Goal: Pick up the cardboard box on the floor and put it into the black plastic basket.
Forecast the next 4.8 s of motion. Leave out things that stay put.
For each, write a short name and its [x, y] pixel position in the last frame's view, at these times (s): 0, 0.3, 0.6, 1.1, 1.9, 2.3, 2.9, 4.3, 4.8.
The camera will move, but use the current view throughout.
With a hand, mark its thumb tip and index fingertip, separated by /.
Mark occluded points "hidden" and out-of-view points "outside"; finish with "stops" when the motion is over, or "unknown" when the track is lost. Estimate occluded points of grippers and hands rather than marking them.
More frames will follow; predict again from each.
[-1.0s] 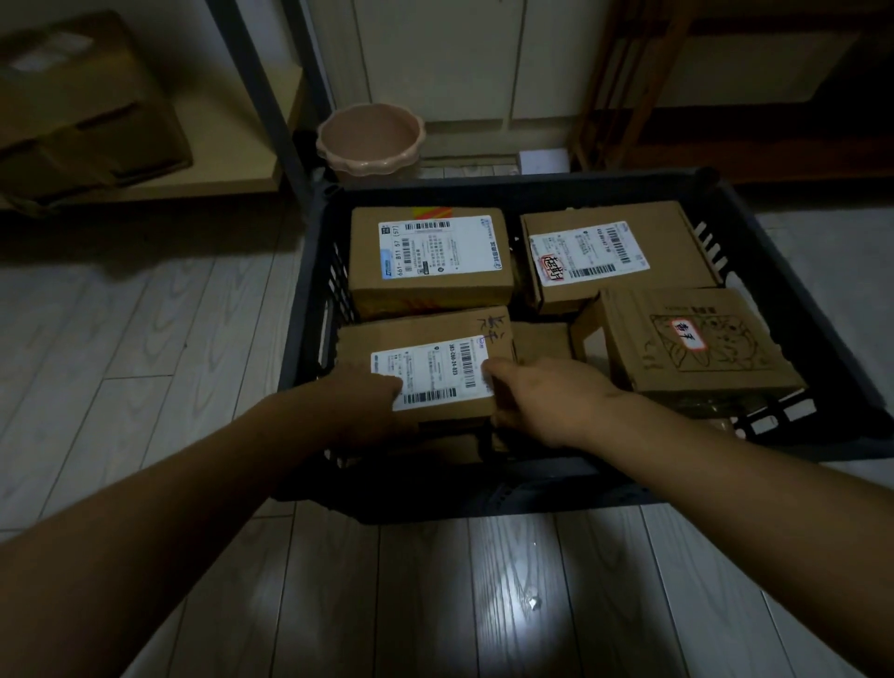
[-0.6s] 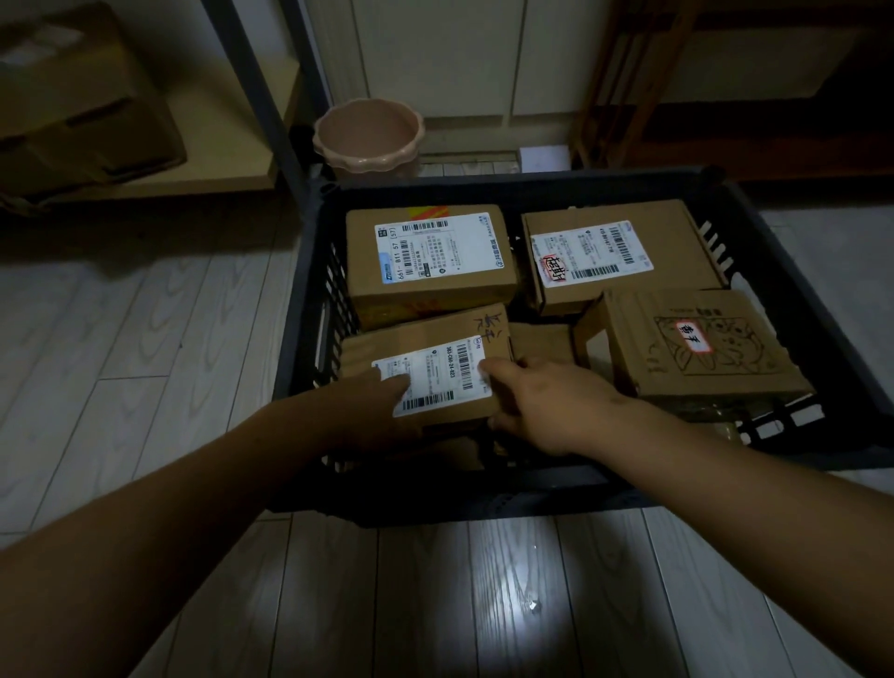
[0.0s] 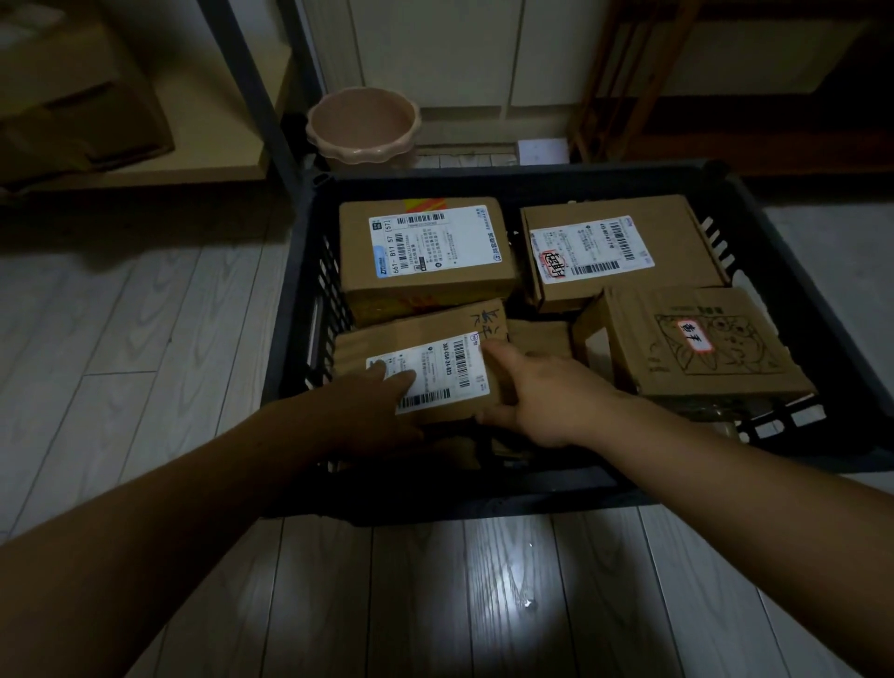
flat cardboard box with white shipping label and handwriting: [422, 366] [431, 366] [453, 360] [460, 313] [586, 235] [620, 237] stops
small cardboard box with cartoon drawing and red-edged sticker: [704, 343] [704, 343] [704, 343] [704, 343] [704, 343] [704, 343] [721, 363] [423, 369] [424, 390]
left hand: [426, 427]/[410, 359] [422, 428]/[405, 351] [424, 426]/[406, 350] [400, 388]/[405, 290] [566, 310]/[549, 244] [603, 315]/[593, 243] [645, 384]/[608, 294] [405, 355]/[367, 283] [410, 430]/[404, 324]
right hand: [471, 411]/[470, 330] [485, 413]/[483, 326] [519, 403]/[516, 321] [551, 358]/[529, 284] [658, 272]/[676, 214] [681, 291]/[713, 228] [677, 375]/[716, 325] [466, 394]/[482, 297] [478, 433]/[472, 359]

